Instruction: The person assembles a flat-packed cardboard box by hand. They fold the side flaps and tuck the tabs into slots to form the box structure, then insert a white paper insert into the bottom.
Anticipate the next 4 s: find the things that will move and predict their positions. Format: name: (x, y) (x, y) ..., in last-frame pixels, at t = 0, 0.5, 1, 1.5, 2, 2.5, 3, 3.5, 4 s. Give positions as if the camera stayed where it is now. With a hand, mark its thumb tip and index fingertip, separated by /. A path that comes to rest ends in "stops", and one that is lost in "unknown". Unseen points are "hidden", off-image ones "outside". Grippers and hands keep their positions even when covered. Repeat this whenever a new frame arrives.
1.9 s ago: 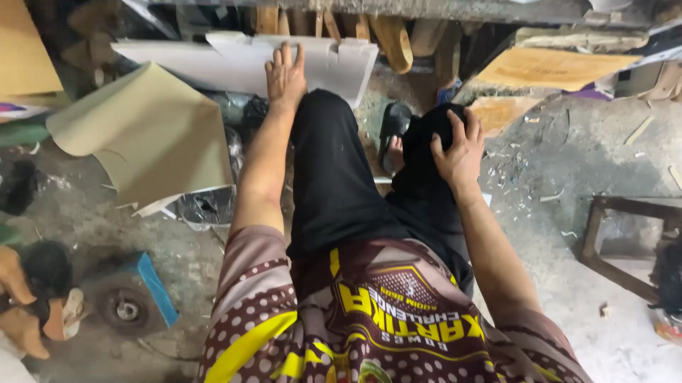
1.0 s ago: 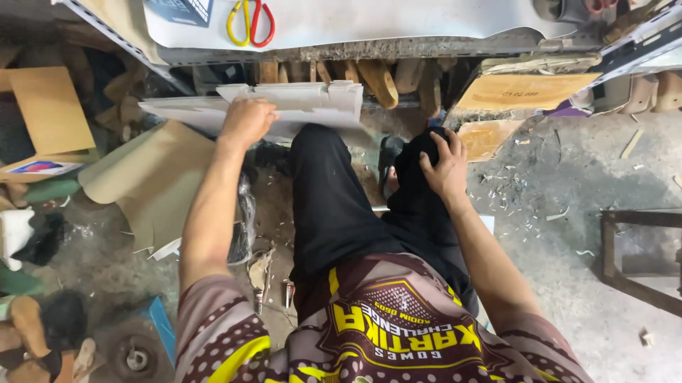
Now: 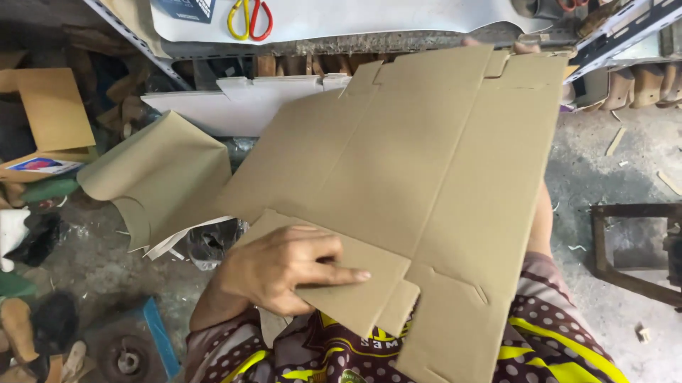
flat cardboard box blank, brown with white back: (389, 170) (452, 132) (460, 142) (431, 71) (374, 63) (369, 79) (368, 102) (366, 109) (368, 112)
left hand: (320, 297)/(366, 277) (362, 219)/(401, 225) (373, 231)/(412, 243) (313, 99)/(332, 93) (271, 83)/(261, 76) (252, 134)/(247, 124) (407, 189)/(409, 185) (418, 175)/(435, 153) (429, 181)/(443, 158)
right hand: (483, 95)/(447, 103) (521, 160)/(497, 154) (563, 129)/(549, 122) (571, 145)/(571, 143) (482, 122)/(484, 123) (468, 125)/(467, 122) (474, 167)/(465, 175) (453, 165)/(456, 162) (452, 164)/(448, 159)

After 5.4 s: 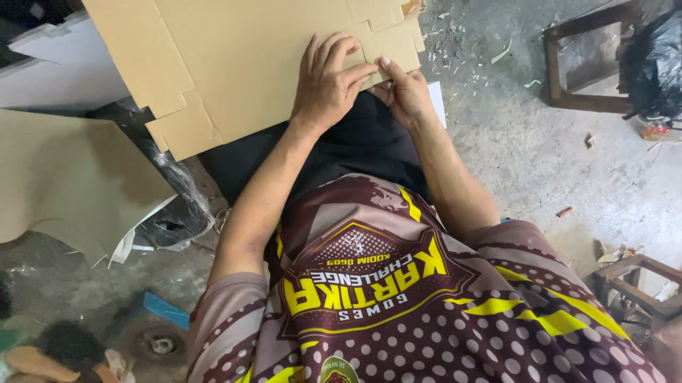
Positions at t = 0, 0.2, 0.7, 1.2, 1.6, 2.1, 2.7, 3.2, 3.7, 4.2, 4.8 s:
flat cardboard box blank, brown with white back: (245, 11) (245, 12) (246, 9) (254, 2) (257, 15) (254, 21) (251, 26) (242, 4) outside (245, 5) (242, 4)
left hand: (365, 73)/(375, 70) (366, 72)/(368, 71) (371, 61)/(366, 65) (156, 94)/(153, 88) (117, 209)/(127, 212) (184, 140)/(185, 138) (179, 140)/(184, 131) (178, 138)/(187, 132) (178, 140)/(193, 131) (178, 140)/(191, 150) (180, 144)/(193, 144)
right hand: (382, 59)/(379, 68) (380, 60)/(376, 72) (382, 59)/(386, 75) (403, 52)/(402, 55) (445, 28)/(455, 12) (242, 144)/(227, 125) (203, 143)/(197, 141) (200, 137)/(204, 129) (201, 136)/(206, 126) (202, 132)/(196, 118) (216, 140)/(217, 136)

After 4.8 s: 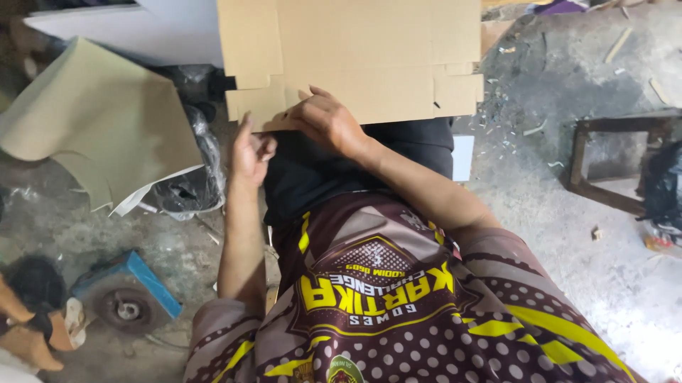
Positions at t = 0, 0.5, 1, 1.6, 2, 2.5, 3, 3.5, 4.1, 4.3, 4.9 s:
left hand: (251, 116)/(260, 120) (222, 100)/(216, 99) (349, 140)/(349, 81) (339, 161)/(345, 120) (339, 165)/(343, 122) (347, 141)/(346, 121) (341, 93)/(308, 75) (346, 82)/(323, 27) (342, 71)/(323, 31) (344, 70)/(324, 30) (373, 82)/(347, 36)
right hand: (292, 121)/(293, 118) (542, 85)/(563, 70) (393, 128)/(384, 81) (396, 161)/(382, 121) (397, 165)/(385, 119) (394, 130)/(388, 99) (352, 139)/(359, 94) (347, 135)/(355, 92) (387, 127)/(406, 87) (424, 110)/(452, 75) (415, 76)/(435, 44)

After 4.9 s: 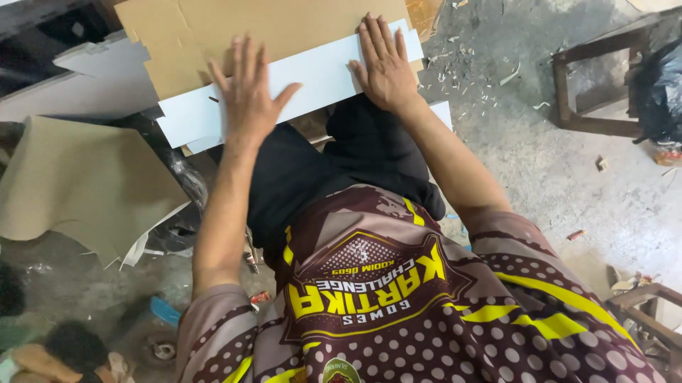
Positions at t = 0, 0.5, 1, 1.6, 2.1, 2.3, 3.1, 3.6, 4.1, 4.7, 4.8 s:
flat cardboard box blank, brown with white back: (266, 16) (270, 24) (261, 24) (258, 28) (261, 32) (264, 33) (272, 29) (262, 3) outside outside outside
left hand: (303, 83)/(265, 44) (319, 89)/(321, 57) (270, 127)/(214, 87) (178, 140)/(165, 145) (200, 141)/(199, 141) (195, 144)/(181, 146) (260, 108)/(234, 82) (230, 112)/(201, 88) (230, 138)/(213, 112) (288, 159)/(270, 123) (303, 157)/(290, 114)
right hand: (350, 62)/(361, 24) (348, 62)/(359, 24) (347, 60)/(357, 23) (349, 61)/(358, 23) (349, 60)/(358, 24) (348, 60)/(359, 23) (347, 62)/(358, 23) (392, 50)/(411, 12) (440, 28)/(428, 18) (452, 20)/(441, 14) outside

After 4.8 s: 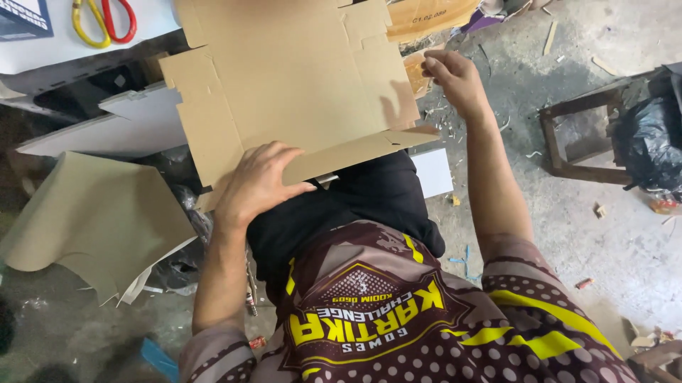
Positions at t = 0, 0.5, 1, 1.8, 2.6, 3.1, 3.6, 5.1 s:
flat cardboard box blank, brown with white back: (275, 32) (276, 31) (286, 42) (299, 81) (294, 84) (299, 89) (290, 87) (288, 98)
left hand: (311, 190)/(302, 152) (155, 70)/(145, 64) (178, 81)/(179, 78) (167, 138)/(167, 124) (202, 43)/(195, 46) (195, 43)/(186, 49) (173, 38)/(159, 68) (167, 54)/(184, 59)
right hand: (430, 61)/(424, 56) (394, 30)/(399, 23) (397, 23)/(397, 31) (432, 59)/(430, 50) (409, 47)/(406, 35) (321, 165)/(318, 135) (293, 151)/(300, 112) (365, 38)/(380, 40)

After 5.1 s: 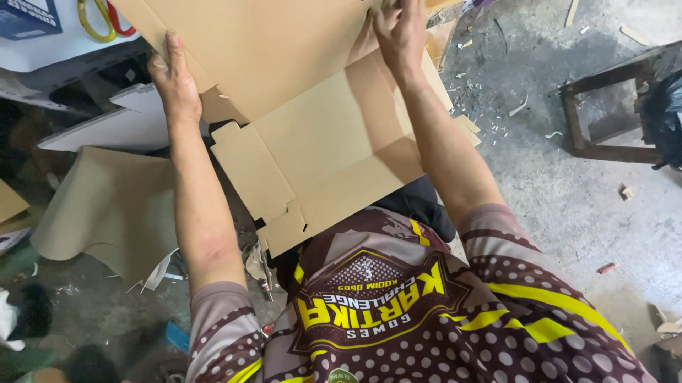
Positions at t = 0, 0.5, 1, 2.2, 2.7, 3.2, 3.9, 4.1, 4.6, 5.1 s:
flat cardboard box blank, brown with white back: (293, 77) (302, 79) (305, 96) (304, 98) (304, 97) (304, 97) (301, 97) (303, 97) (304, 95) (304, 90)
left hand: (169, 33)/(186, 39) (178, 16)/(174, 39) (184, 37)/(190, 31) (189, 39)/(181, 22) (193, 41)/(193, 62) (194, 38)/(193, 25) (192, 38)/(195, 29) (194, 36)/(192, 52) (191, 34)/(197, 43) (215, 84)/(203, 72)
right hand: (372, 9)/(387, 10) (384, 32)/(390, 22) (386, 52)/(380, 46) (381, 59)/(388, 53) (380, 56)/(390, 50) (385, 64)/(385, 58) (386, 65)/(381, 59) (390, 65)/(381, 61) (384, 62)/(384, 47) (374, 44)/(383, 30)

